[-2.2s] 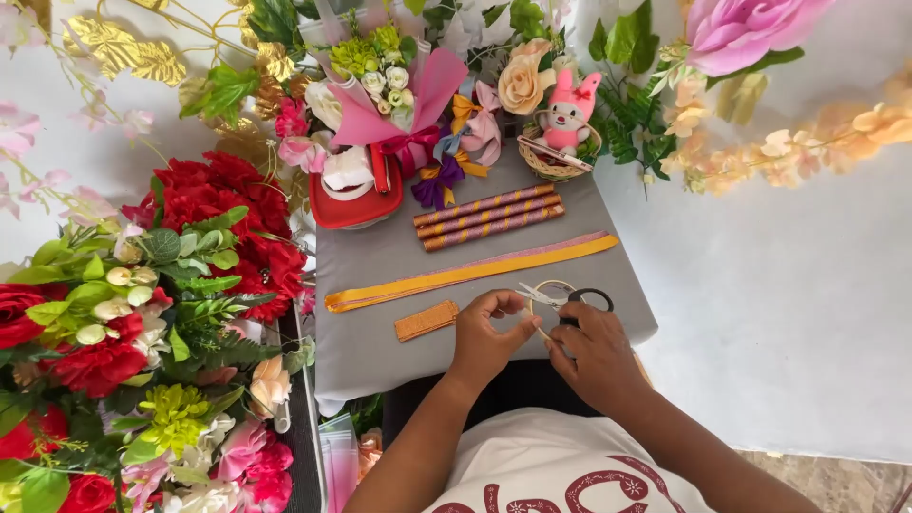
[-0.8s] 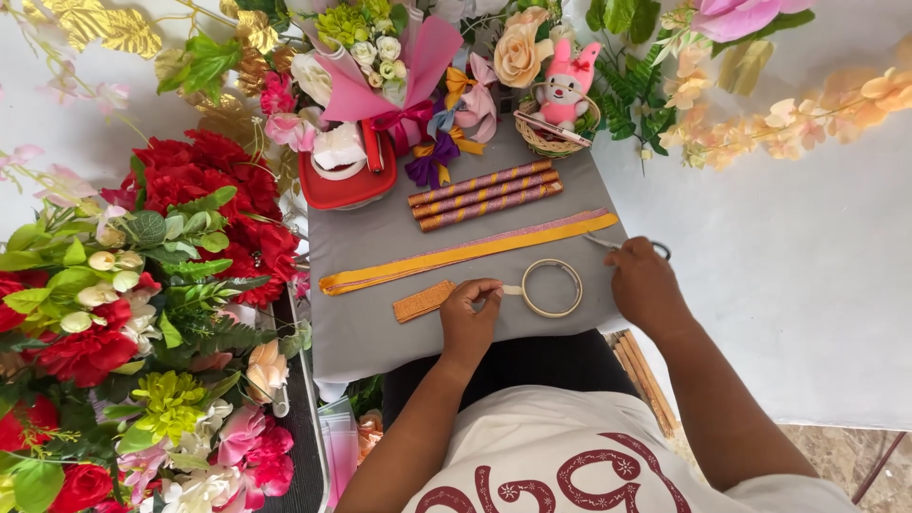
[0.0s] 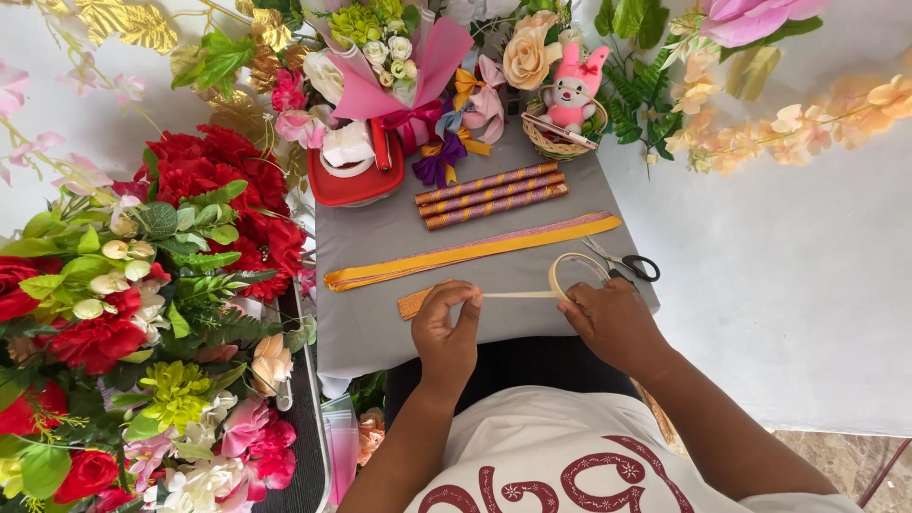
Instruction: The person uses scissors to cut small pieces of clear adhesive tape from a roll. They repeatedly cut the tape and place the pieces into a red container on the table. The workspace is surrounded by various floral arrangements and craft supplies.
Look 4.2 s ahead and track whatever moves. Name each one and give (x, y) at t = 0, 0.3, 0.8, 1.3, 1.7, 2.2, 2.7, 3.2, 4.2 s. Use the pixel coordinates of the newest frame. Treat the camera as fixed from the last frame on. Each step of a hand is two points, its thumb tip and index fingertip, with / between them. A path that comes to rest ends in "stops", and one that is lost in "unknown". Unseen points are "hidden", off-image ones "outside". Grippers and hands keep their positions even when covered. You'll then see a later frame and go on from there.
roll of thin adhesive tape: (579, 281) (573, 286) (563, 295) (561, 294) (561, 295) (560, 294) (561, 294) (561, 295) (552, 285)
black-handled scissors: (621, 265) (621, 265) (618, 267) (636, 276) (596, 272) (570, 266) (569, 268) (579, 261) (537, 285)
small piece of tape: hidden hidden hidden hidden hidden hidden hidden (511, 260) (469, 244)
left hand: (477, 292)/(481, 290) (488, 282)/(493, 280) (505, 270)/(500, 251) (517, 271)/(499, 275) (518, 273)/(524, 263) (524, 280)/(531, 264) (525, 282)/(532, 265) (510, 279)/(507, 247) (483, 270)/(464, 228)
right hand: (564, 304)/(573, 310) (535, 298)/(555, 305) (622, 283)/(631, 260) (638, 286)/(617, 269) (601, 298)/(583, 274) (578, 290)/(562, 273) (578, 287)/(563, 274) (586, 284)/(571, 267) (547, 310)/(537, 272)

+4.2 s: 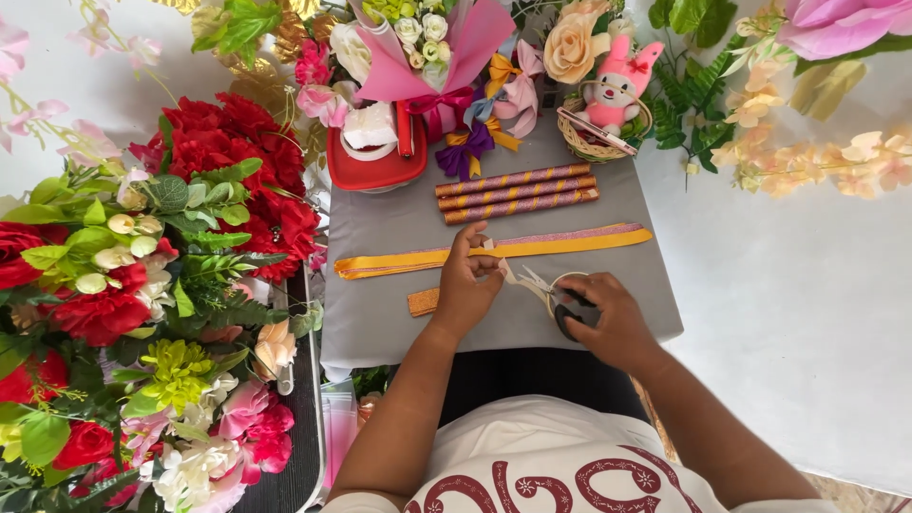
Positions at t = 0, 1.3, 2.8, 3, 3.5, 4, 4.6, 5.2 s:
black-handled scissors: (557, 296) (620, 279) hidden hidden (615, 291) (634, 288) (607, 298) (588, 294)
small piece of tape: (489, 244) hidden hidden hidden (410, 171) stops
left hand: (501, 273)/(485, 227) (516, 299)/(506, 251) (527, 297)/(530, 293) (528, 294)/(531, 290) (518, 286)/(529, 278) (537, 282)/(530, 277) (537, 294)/(547, 276) (535, 299)/(546, 282)
right hand: (564, 321)/(558, 281) (626, 298)/(628, 281) (420, 169)/(419, 172) (415, 167)/(418, 171) (574, 219)/(569, 204) (634, 318)/(646, 283) (615, 325)/(598, 299) (595, 318)/(582, 301)

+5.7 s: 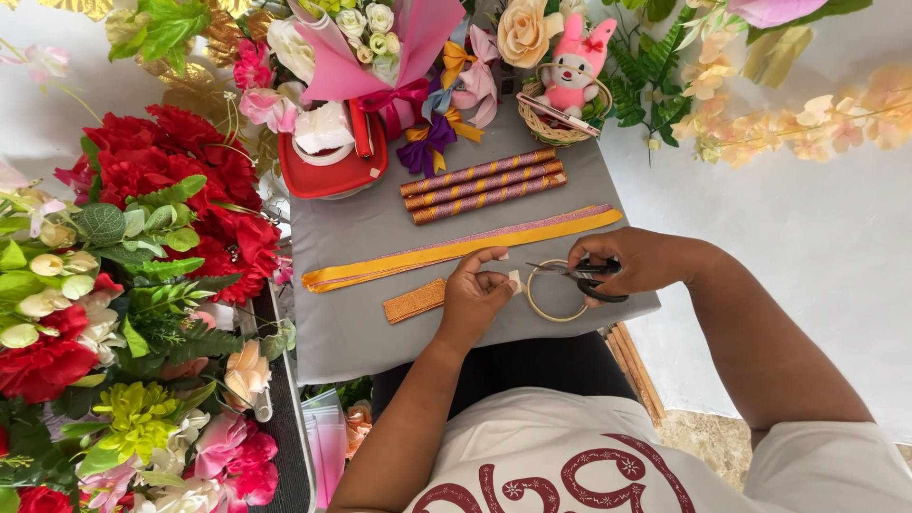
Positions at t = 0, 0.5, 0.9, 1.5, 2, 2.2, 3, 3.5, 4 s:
black-handled scissors: (580, 275) (580, 284) (566, 282) (562, 283) (581, 286) (574, 287) (570, 292) (635, 274) (612, 273)
left hand: (509, 290)/(504, 257) (511, 284)/(513, 278) (515, 286)/(517, 280) (515, 295)/(512, 276) (515, 291)/(492, 255) (513, 289)/(494, 254) (512, 292)/(505, 261) (488, 296)/(472, 249) (346, 222)/(311, 204)
right hand: (588, 302)/(573, 275) (588, 308)/(568, 278) (580, 304)/(556, 271) (578, 301)/(558, 276) (594, 306)/(571, 277) (587, 305)/(563, 276) (584, 307)/(557, 284) (624, 289)/(616, 257) (611, 296)/(625, 265)

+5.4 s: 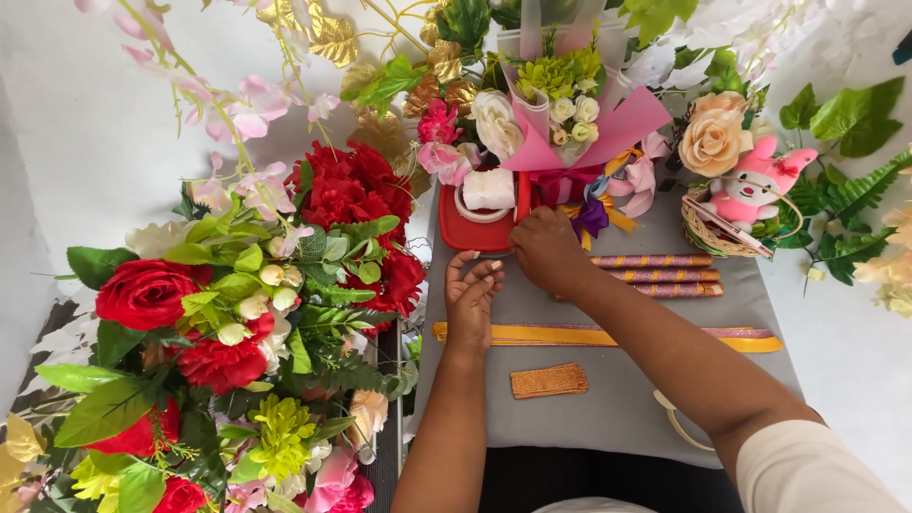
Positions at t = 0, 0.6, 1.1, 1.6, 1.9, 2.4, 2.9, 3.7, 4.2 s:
left hand: (491, 281)/(472, 254) (493, 282)/(467, 251) (484, 280)/(467, 259) (488, 280)/(475, 258) (490, 281)/(473, 251) (480, 278)/(457, 259) (488, 285)/(482, 271) (655, 390)/(668, 384) (653, 407)/(660, 405)
right hand: (515, 247)/(516, 248) (500, 255)/(500, 254) (501, 251)/(509, 252) (488, 251)/(487, 246) (483, 256)/(482, 256) (489, 248)/(496, 247) (685, 314)/(671, 306) (715, 446)/(710, 431) (763, 445)/(781, 408)

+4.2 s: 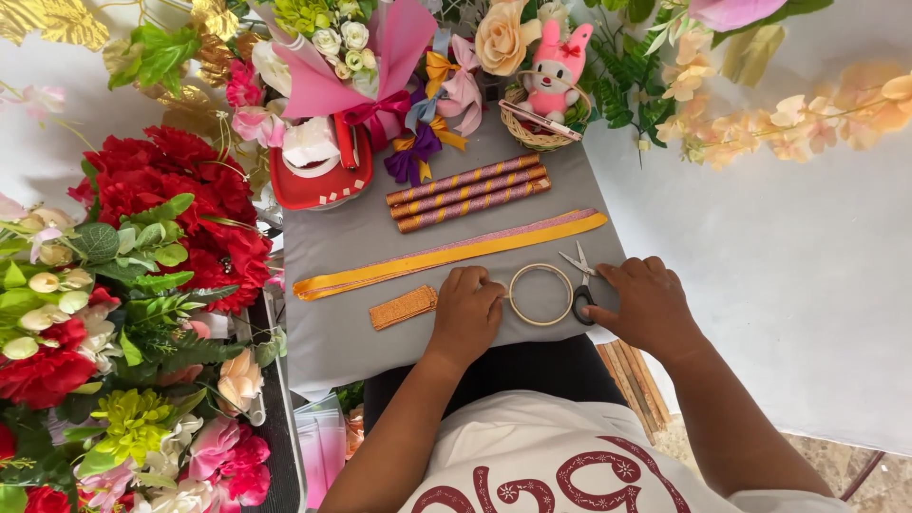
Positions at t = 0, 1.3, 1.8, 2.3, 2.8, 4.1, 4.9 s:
black-handled scissors: (589, 279) (551, 273) (535, 272) (518, 271) (508, 276) (517, 275) (511, 281)
left hand: (495, 300)/(498, 297) (470, 274)/(476, 270) (478, 279)/(480, 269) (471, 274)/(477, 269) (470, 273)/(478, 270) (477, 282)/(461, 238) (482, 289)/(447, 228)
right hand: (586, 306)/(603, 271) (568, 290)/(553, 257) (563, 281)/(540, 253) (543, 276)/(520, 252) (531, 280)/(509, 259) (541, 277)/(520, 257) (539, 282)/(522, 266)

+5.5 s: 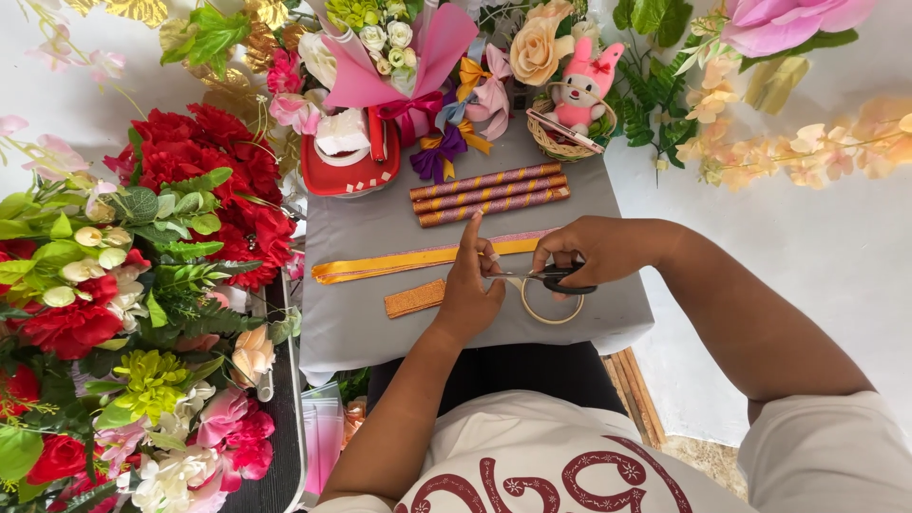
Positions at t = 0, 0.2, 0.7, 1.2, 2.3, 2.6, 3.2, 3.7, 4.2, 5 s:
left hand: (497, 283)/(476, 218) (497, 282)/(467, 217) (499, 280)/(461, 217) (499, 282)/(464, 214) (497, 276)/(483, 221) (498, 276)/(479, 221) (365, 217)/(329, 187) (345, 206)/(317, 176) (322, 211)/(299, 192) (329, 203)/(324, 182)
right hand: (557, 296)/(541, 276) (572, 283)/(551, 257) (555, 281)/(534, 261) (557, 278)/(542, 264) (552, 277)/(533, 257) (553, 278)/(536, 260) (569, 312)/(557, 285) (400, 209)/(388, 200) (409, 173)/(405, 173) (385, 198)/(372, 194)

